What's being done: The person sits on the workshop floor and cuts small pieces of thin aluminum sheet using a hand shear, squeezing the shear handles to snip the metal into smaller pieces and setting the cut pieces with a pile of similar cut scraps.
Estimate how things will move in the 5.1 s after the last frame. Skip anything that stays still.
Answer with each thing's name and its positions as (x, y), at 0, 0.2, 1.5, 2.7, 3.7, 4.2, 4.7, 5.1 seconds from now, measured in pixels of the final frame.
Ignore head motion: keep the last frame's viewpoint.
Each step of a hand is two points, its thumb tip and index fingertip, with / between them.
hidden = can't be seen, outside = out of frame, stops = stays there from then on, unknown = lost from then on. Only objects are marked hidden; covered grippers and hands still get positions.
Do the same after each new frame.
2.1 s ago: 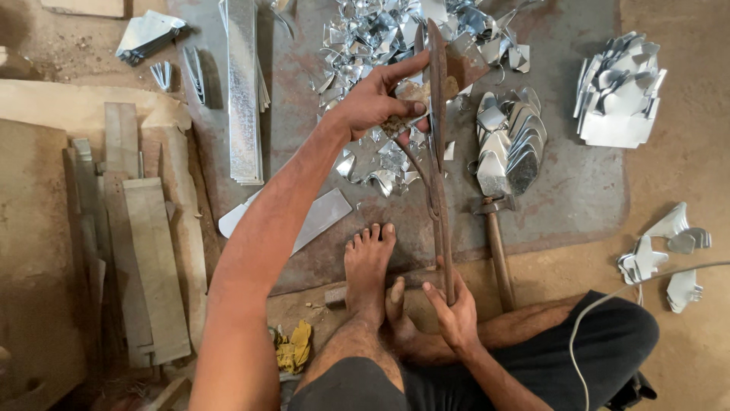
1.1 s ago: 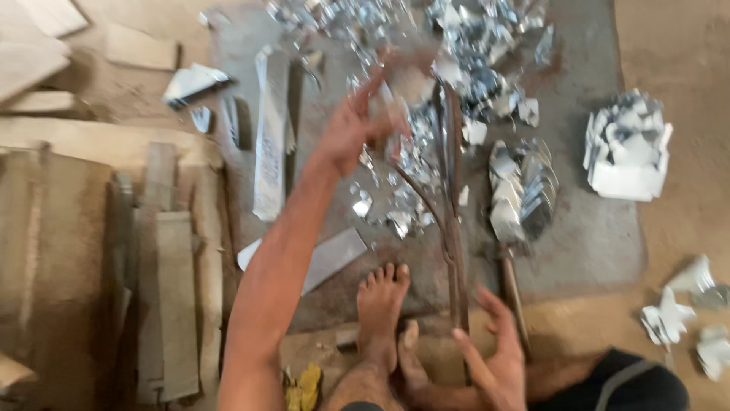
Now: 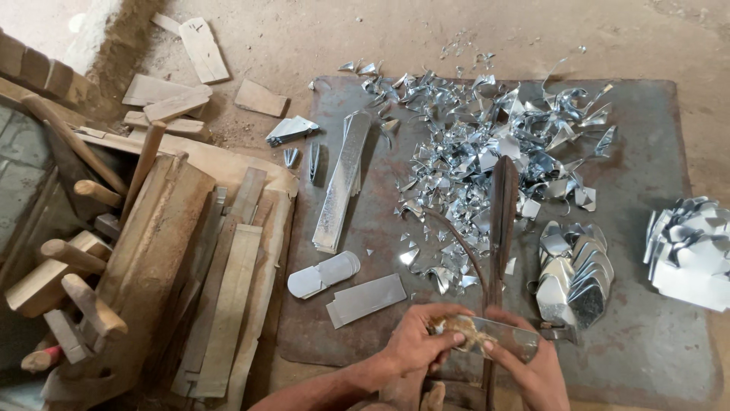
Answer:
small metal sheet with rusty template: (485, 337) (469, 320) (503, 217) (501, 220) (500, 230) (423, 263) (419, 297) (423, 294)
left hand: (463, 334)/(476, 314) (452, 318)/(470, 300) (488, 216)/(503, 195) (487, 221)/(501, 198) (486, 233)/(501, 211) (404, 267)/(401, 249) (395, 320)/(403, 295) (395, 314)/(410, 293)
right hand: (489, 347)/(507, 315) (480, 347)/(507, 303) outside outside/(489, 390) outside (424, 310)/(424, 297) (412, 319)/(411, 316) (415, 315)/(418, 312)

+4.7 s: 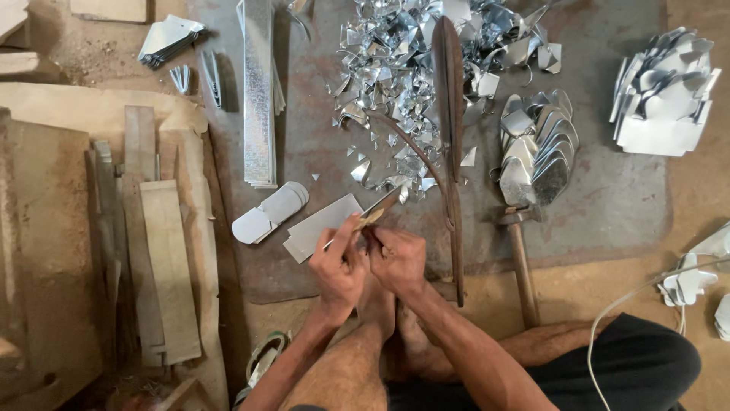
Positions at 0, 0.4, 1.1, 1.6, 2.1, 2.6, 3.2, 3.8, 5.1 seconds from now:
small metal sheet with rusty template: (374, 211) (377, 208) (381, 206) (384, 207) (385, 207) (385, 204) (368, 224) (383, 239) (435, 224)
left hand: (353, 241)/(355, 214) (351, 236)/(360, 211) (350, 230)/(358, 207) (353, 230)/(360, 206) (357, 237)/(363, 209) (357, 237)/(365, 209) (352, 228)/(351, 208) (364, 232)/(365, 190) (417, 266)/(411, 211)
right hand: (372, 235)/(370, 232) (373, 231)/(376, 226) (376, 225)/(377, 227) (379, 227)/(380, 230) (380, 225)/(382, 228) (378, 232)/(382, 229) (374, 243)/(382, 190) (412, 246)/(416, 236) (420, 292)/(472, 210)

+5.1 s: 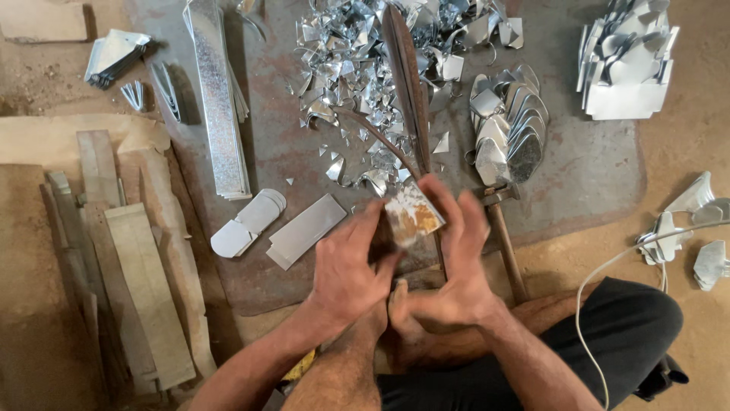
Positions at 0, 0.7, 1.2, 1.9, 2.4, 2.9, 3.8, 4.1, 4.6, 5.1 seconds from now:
large iron hand shear: (422, 143) (422, 143) (422, 143) (433, 158) (434, 153) (434, 154) (431, 154) (421, 154) stops
small metal sheet with rusty template: (411, 216) (445, 213) (439, 204) (427, 65) (429, 68) (428, 70) (430, 80) (405, 102) (450, 227) (440, 224)
left hand: (399, 259)/(386, 205) (419, 286)/(431, 186) (421, 236)/(428, 170) (402, 97)/(419, 38) (403, 96)/(413, 37) (406, 101)/(417, 41) (399, 108)/(407, 52) (369, 153)/(389, 121) (400, 204)/(415, 177) (404, 220)/(417, 197)
right hand: (403, 286)/(445, 197) (438, 221)/(436, 204) (437, 221)/(438, 203) (430, 308)/(425, 292) (437, 289)/(450, 257) (437, 289)/(449, 256) (431, 293)/(434, 276) (454, 276)/(495, 220) (448, 225)/(444, 219) (447, 230)/(449, 203)

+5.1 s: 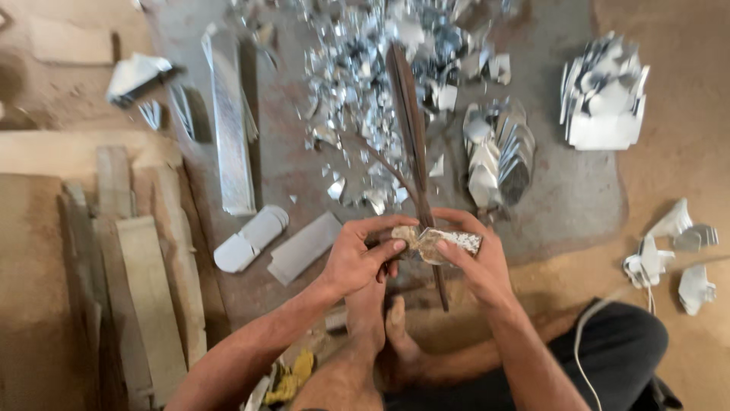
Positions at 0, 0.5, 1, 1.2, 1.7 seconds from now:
small metal sheet with rusty template: (436, 243) (389, 21) (434, 111) stops
left hand: (403, 238)/(415, 217) (348, 30)/outside (395, 106)/(409, 82) (397, 109)/(410, 85) (401, 110)/(413, 88)
right hand: (443, 248)/(444, 224) (428, 318)/(433, 318) (429, 319)/(428, 308) (428, 321)/(427, 307) (428, 309)/(439, 278)

